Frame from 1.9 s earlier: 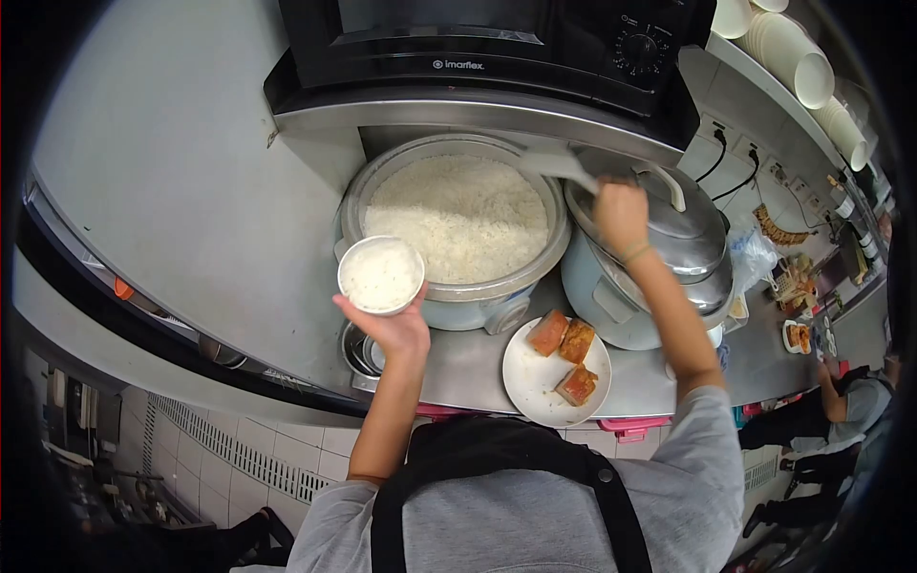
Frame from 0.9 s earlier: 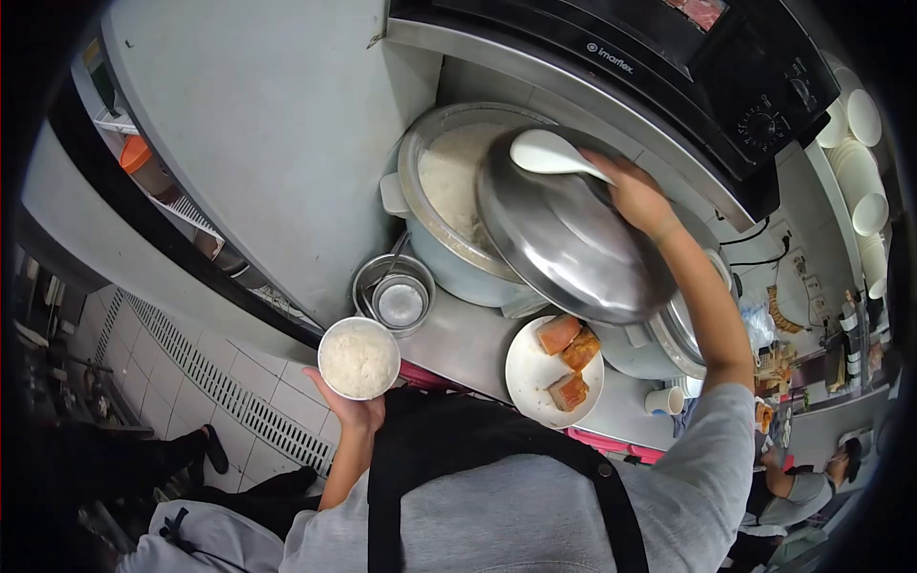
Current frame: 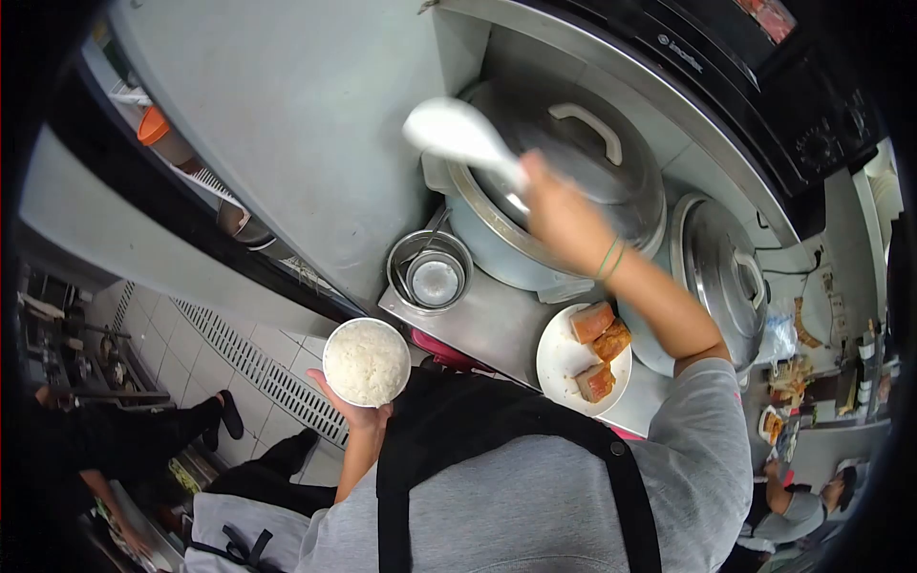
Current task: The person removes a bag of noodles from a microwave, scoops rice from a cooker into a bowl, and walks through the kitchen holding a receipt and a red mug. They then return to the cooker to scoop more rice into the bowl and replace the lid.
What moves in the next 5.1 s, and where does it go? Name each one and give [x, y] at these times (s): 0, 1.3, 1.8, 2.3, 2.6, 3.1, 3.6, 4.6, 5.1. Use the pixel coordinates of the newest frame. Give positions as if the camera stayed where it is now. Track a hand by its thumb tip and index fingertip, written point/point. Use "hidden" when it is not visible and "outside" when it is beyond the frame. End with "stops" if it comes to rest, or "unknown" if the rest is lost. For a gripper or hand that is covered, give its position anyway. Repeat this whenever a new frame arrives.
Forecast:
small white bowl of rice: [365, 362] [700, 471] [736, 427] [744, 429] stops
white paper order slip: hidden hidden hidden [862, 415] [862, 415] [860, 393] [845, 458] outside [775, 571]
left hand: [304, 376]/[344, 337] [710, 452]/[697, 467] [755, 433]/[741, 434] [823, 430]/[821, 428] [849, 411]/[851, 402] [863, 385]/[861, 373] [838, 444]/[839, 442] [827, 469]/[827, 468] [797, 533]/[805, 528]
right hand: [532, 194]/[528, 179] [697, 493]/[741, 470] [728, 438]/[755, 432] [650, 552]/[647, 557] [645, 568]/[636, 572] [679, 537]/[671, 540] [741, 526]/[737, 522] outside outside

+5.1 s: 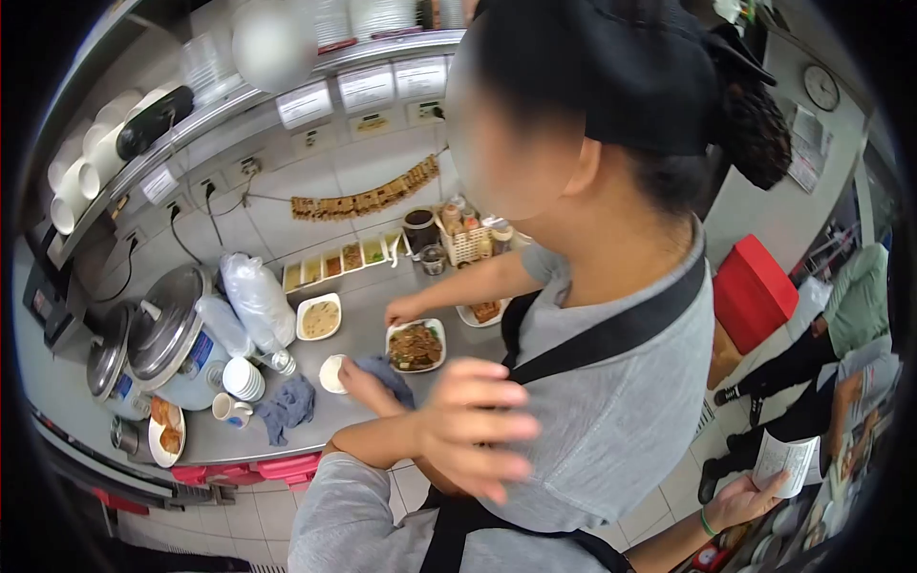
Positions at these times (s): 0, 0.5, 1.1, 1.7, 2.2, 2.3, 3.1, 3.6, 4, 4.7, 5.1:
white paper order slip: [785, 464] [786, 409] [796, 430] [769, 451] outside outside [728, 526] [710, 547] outside outside [775, 529]
white paper order slip: hidden hidden hidden [525, 64] [558, 72] [558, 71] [290, 124] [250, 134] [260, 133] [761, 572] [813, 508]
left hand: [495, 491]/[520, 452] [475, 443]/[484, 409] [488, 433]/[508, 411] [496, 203]/[495, 197] [564, 84]/[550, 86] [569, 83]/[556, 85] [300, 164]/[295, 170] [228, 151]/[234, 130] [251, 143]/[235, 130] [714, 536]/[719, 538] [763, 507]/[763, 514]
right hand: [784, 479]/[794, 466] [789, 435]/[798, 422] [795, 448]/[803, 437] [763, 474]/[774, 470] outside outside [721, 542]/[721, 545] [708, 558]/[720, 549] outside outside [758, 529]/[772, 517]

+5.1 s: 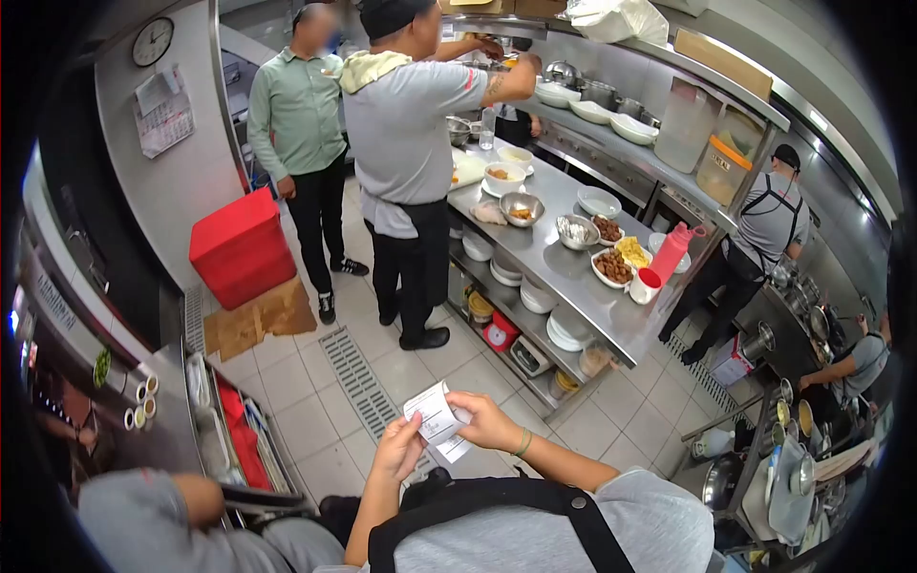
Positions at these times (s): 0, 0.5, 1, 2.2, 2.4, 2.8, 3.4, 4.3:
white paper order slip: [453, 446] [469, 188] [528, 44] hidden hidden hidden hidden hidden
white paper order slip: [433, 413] [411, 240] [349, 237] [692, 455] [748, 512] hidden hidden hidden
left hand: [418, 418]/[430, 412] [413, 286]/[412, 284] [342, 275]/[341, 278] [667, 457]/[667, 451] [734, 511]/[735, 513] unknown
right hand: [452, 427]/[439, 403] [483, 197]/[482, 202] [532, 41]/[531, 48] [660, 473]/[657, 477] [718, 531]/[714, 530] outside unknown

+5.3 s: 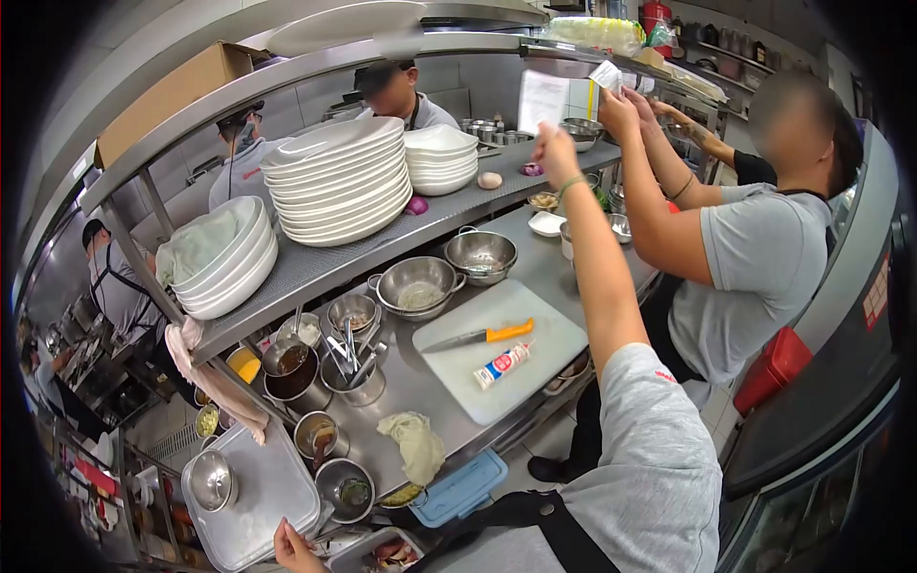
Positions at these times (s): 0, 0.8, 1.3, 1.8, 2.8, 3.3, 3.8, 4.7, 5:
white paper order slip: [542, 103] [554, 78] hidden hidden hidden hidden hidden hidden hidden
left hand: [288, 526]/[287, 519] outside outside unknown
right hand: [538, 129]/[538, 137] [515, 136]/[538, 127] outside outside unknown

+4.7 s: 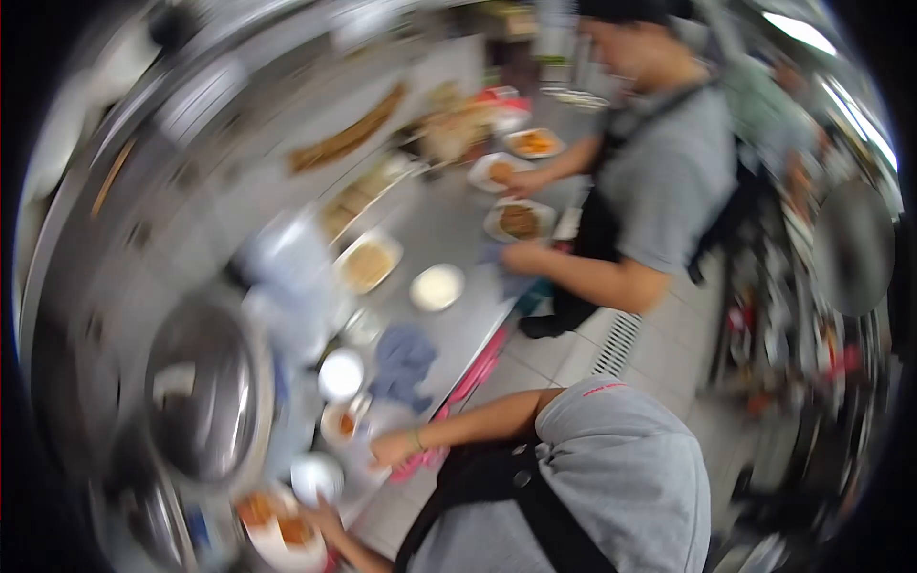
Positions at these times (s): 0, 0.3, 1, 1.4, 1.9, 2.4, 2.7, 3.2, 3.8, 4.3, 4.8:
left hand: [316, 491]/[292, 498] [428, 454]/[428, 427] [712, 324]/[705, 321] [720, 213]/[715, 211] [719, 156]/[713, 157] [675, 102]/[669, 103] [677, 92]/[673, 92] [696, 61]/[697, 54] [698, 50]/[692, 40] [694, 47]/[692, 40] [727, 91]/[724, 87]
right hand: [369, 467]/[401, 465] [546, 392]/[552, 406] [712, 285]/[706, 296] [710, 350]/[707, 347] [712, 250]/[712, 253] [700, 142]/[699, 146] [703, 118]/[702, 120] [705, 101]/[706, 103] [712, 99]/[712, 102] [734, 121]/[733, 124] [786, 127]/[787, 126]

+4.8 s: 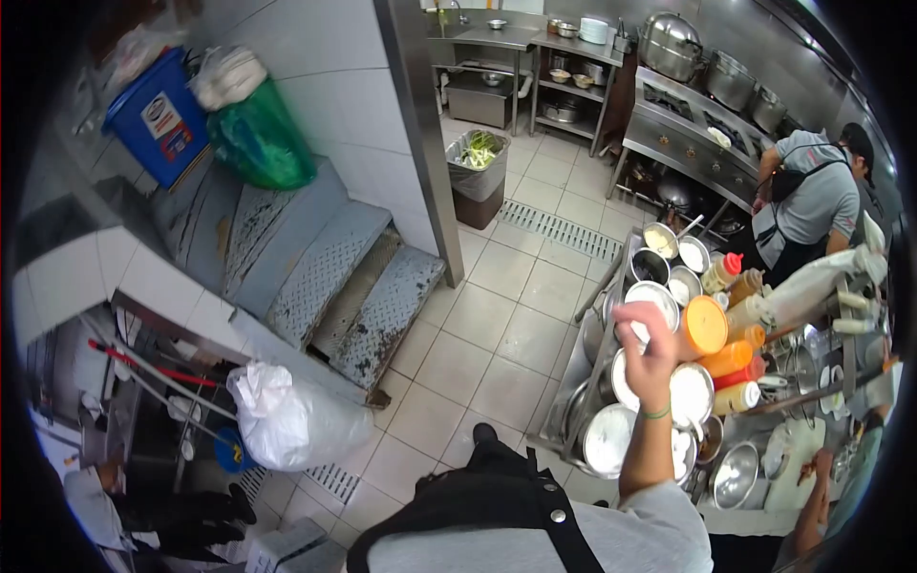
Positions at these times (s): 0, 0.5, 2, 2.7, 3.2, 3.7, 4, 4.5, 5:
red mug with steel interior: hidden outside outside hidden hidden outside [623, 45] [578, 64] [522, 94]
left hand: [258, 512]/[238, 516] [330, 359]/[322, 355] outside outside unknown
right hand: [623, 337]/[619, 325] [599, 27]/outside [585, 110]/[586, 116] [544, 112]/[541, 119] unknown

